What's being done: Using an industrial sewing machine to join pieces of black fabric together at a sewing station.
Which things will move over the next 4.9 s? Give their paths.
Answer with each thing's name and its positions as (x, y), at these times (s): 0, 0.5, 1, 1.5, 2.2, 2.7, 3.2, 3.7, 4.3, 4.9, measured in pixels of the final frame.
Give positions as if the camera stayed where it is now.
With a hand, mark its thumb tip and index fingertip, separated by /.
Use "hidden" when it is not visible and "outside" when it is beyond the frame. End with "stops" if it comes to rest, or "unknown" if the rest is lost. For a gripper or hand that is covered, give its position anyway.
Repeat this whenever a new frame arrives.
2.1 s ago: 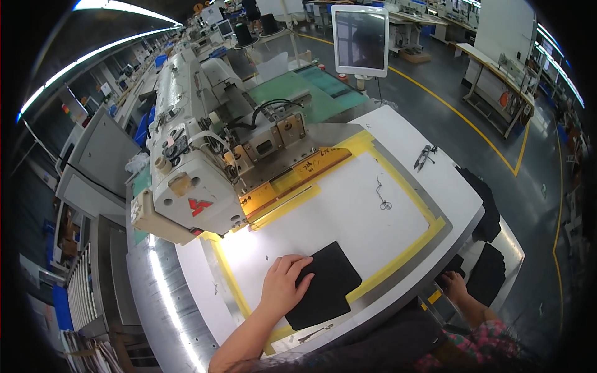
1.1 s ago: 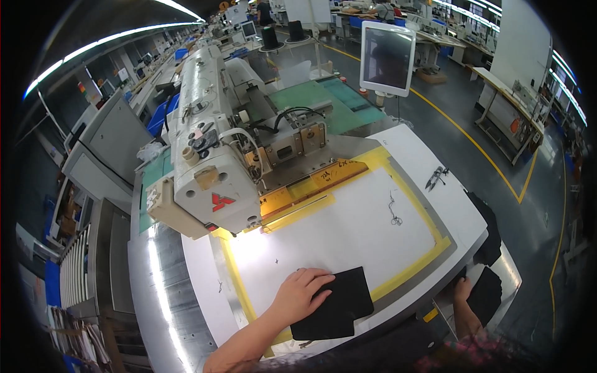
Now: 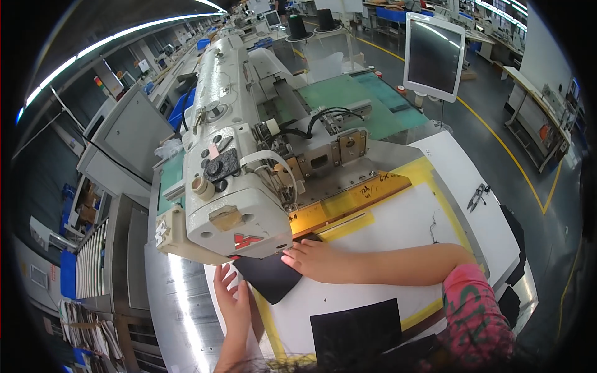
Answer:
black notched fabric piece: (356, 334) (356, 334) (356, 334) (356, 334) (356, 334) (356, 334) (356, 334) (361, 340) (337, 273) (337, 265)
black curved fabric piece: (277, 267) (333, 223) (335, 209) stops
left hand: (241, 282)/(223, 265) (340, 279)/(329, 249) (333, 275)/(319, 241) (332, 277)/(321, 246) (326, 278)/(315, 249) (330, 278)/(317, 249) (326, 279)/(314, 250) (343, 330)/(339, 316) (320, 284)/(317, 260) (322, 281)/(311, 253)
right hand: (300, 267)/(288, 256) (345, 263)/(341, 228) (345, 263)/(344, 226) (349, 264)/(348, 228) (346, 267)/(349, 231) (353, 264)/(354, 229) (348, 266)/(352, 231) (369, 324)/(368, 308) (333, 248)/(341, 243) (330, 234)/(343, 227)

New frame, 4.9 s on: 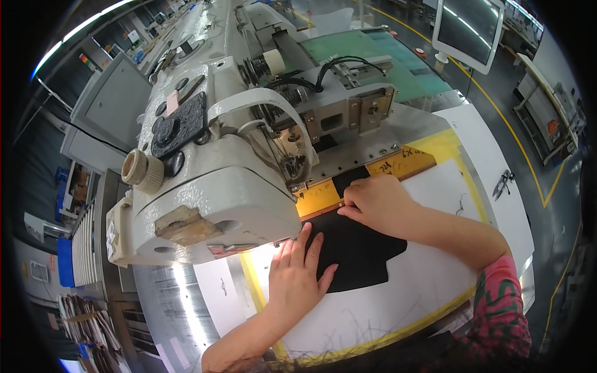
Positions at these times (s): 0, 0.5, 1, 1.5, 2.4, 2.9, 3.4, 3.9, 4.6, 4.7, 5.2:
right hand: (342, 212)/(357, 205) (356, 206)/(366, 196) (341, 243)/(334, 222) (373, 236)/(368, 206) (371, 234)/(367, 203) (374, 236)/(372, 205) (376, 236)/(370, 210) (373, 237)/(369, 204) (380, 238)/(376, 205) (380, 237)/(376, 205) unknown

